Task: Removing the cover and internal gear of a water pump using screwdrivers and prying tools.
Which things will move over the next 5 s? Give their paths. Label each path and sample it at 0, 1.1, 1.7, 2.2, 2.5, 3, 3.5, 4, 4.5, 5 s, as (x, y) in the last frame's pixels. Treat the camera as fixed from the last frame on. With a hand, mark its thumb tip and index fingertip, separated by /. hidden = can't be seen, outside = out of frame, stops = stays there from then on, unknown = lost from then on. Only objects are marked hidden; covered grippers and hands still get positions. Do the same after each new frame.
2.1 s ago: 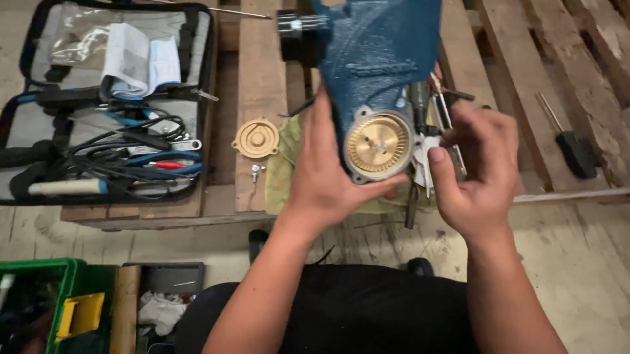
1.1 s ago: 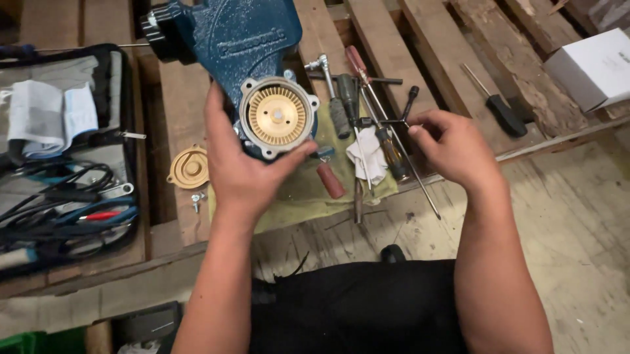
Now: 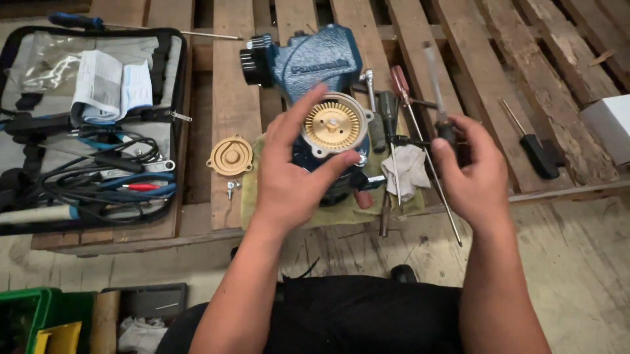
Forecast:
flat screwdriver with black and yellow handle: (444, 123) (422, 164) (433, 174) (424, 169) (422, 179) (427, 170) (446, 163) (416, 182) (482, 159) (411, 156)
left hand: (355, 151)/(321, 87) (366, 151)/(313, 87) (366, 155)/(313, 89) (362, 153)/(309, 87) (363, 152)/(310, 90) (360, 153)/(311, 87) (358, 154)/(309, 88) (364, 153)/(315, 88) (357, 156)/(302, 86) (343, 158)/(274, 79)
right hand: (441, 143)/(445, 119) (455, 189)/(423, 152) (443, 204)/(427, 160) (437, 197)/(416, 158) (427, 203)/(412, 164) (433, 193)/(414, 160) (457, 187)/(434, 149) (423, 205)/(414, 170) (480, 186)/(481, 150) (389, 184)/(401, 173)

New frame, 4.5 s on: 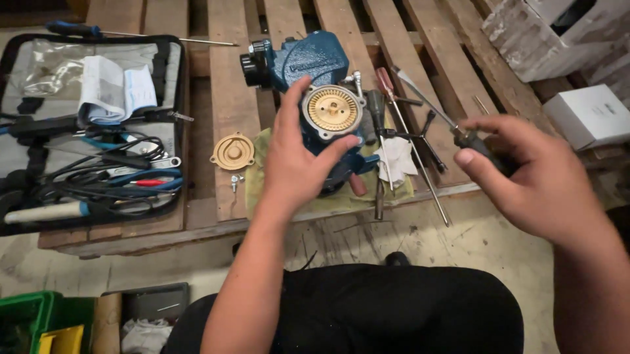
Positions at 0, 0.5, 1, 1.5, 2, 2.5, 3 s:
flat screwdriver with black and yellow handle: (461, 135) (399, 145) (515, 157) (445, 144) (449, 114) (441, 71) (431, 55)
flat screwdriver with dark gray-green handle: (379, 128) (379, 128) (444, 125) (312, 181) (156, 131) (164, 63) hidden
left hand: (356, 137)/(305, 78) (344, 138)/(281, 71) (317, 144)/(287, 80) (289, 182)/(259, 167) (160, 140)/(52, 126) (186, 81)/(49, 21) unknown
right hand: (460, 158)/(460, 129) (381, 170)/(391, 161) (470, 194)/(486, 182) (448, 182)/(436, 165) (471, 127)/(452, 102) (463, 69)/(440, 51) (451, 47)/(431, 31)

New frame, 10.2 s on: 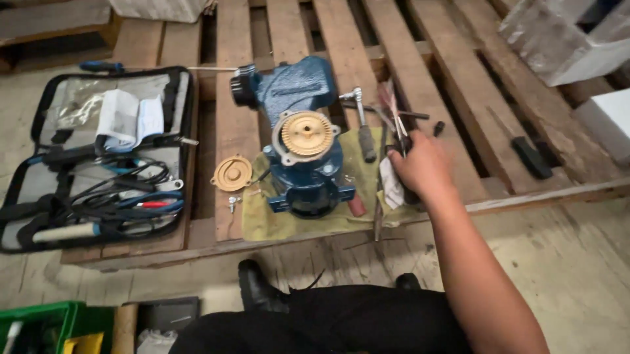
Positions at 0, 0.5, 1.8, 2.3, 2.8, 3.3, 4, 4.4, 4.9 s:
brass impeller gear: (306, 134) (306, 134) (306, 134) (307, 141) (370, 145) (367, 185) (340, 197) (362, 218) (364, 212)
right hand: (392, 156)/(410, 142) (401, 155)/(415, 144) (315, 136)/(311, 117) (304, 144)/(307, 133) (380, 146)/(362, 136) (378, 185)/(367, 169) (355, 206)/(351, 187) (363, 201)/(367, 204) (373, 207)/(372, 203)

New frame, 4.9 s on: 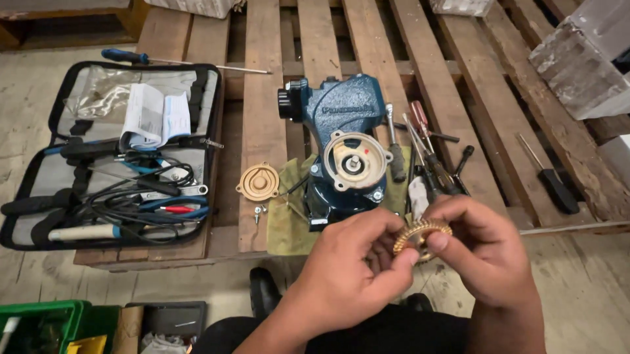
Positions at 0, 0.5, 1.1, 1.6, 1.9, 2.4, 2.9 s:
brass impeller gear: (422, 241) (219, 172) (124, 195) (163, 191) (210, 182) (272, 170) (273, 173)
left hand: (411, 255)/(403, 247) (198, 178)/(195, 182) (89, 194)/(106, 190) (135, 185)/(150, 187) (182, 181)/(183, 179) (272, 182)/(251, 169) (277, 184)/(259, 184)
right hand: (433, 237)/(429, 231) (427, 191)/(418, 197) (392, 223)/(390, 211) (427, 195)/(391, 201) (435, 199)/(400, 208) (442, 186)/(442, 213) (445, 173)/(429, 184)

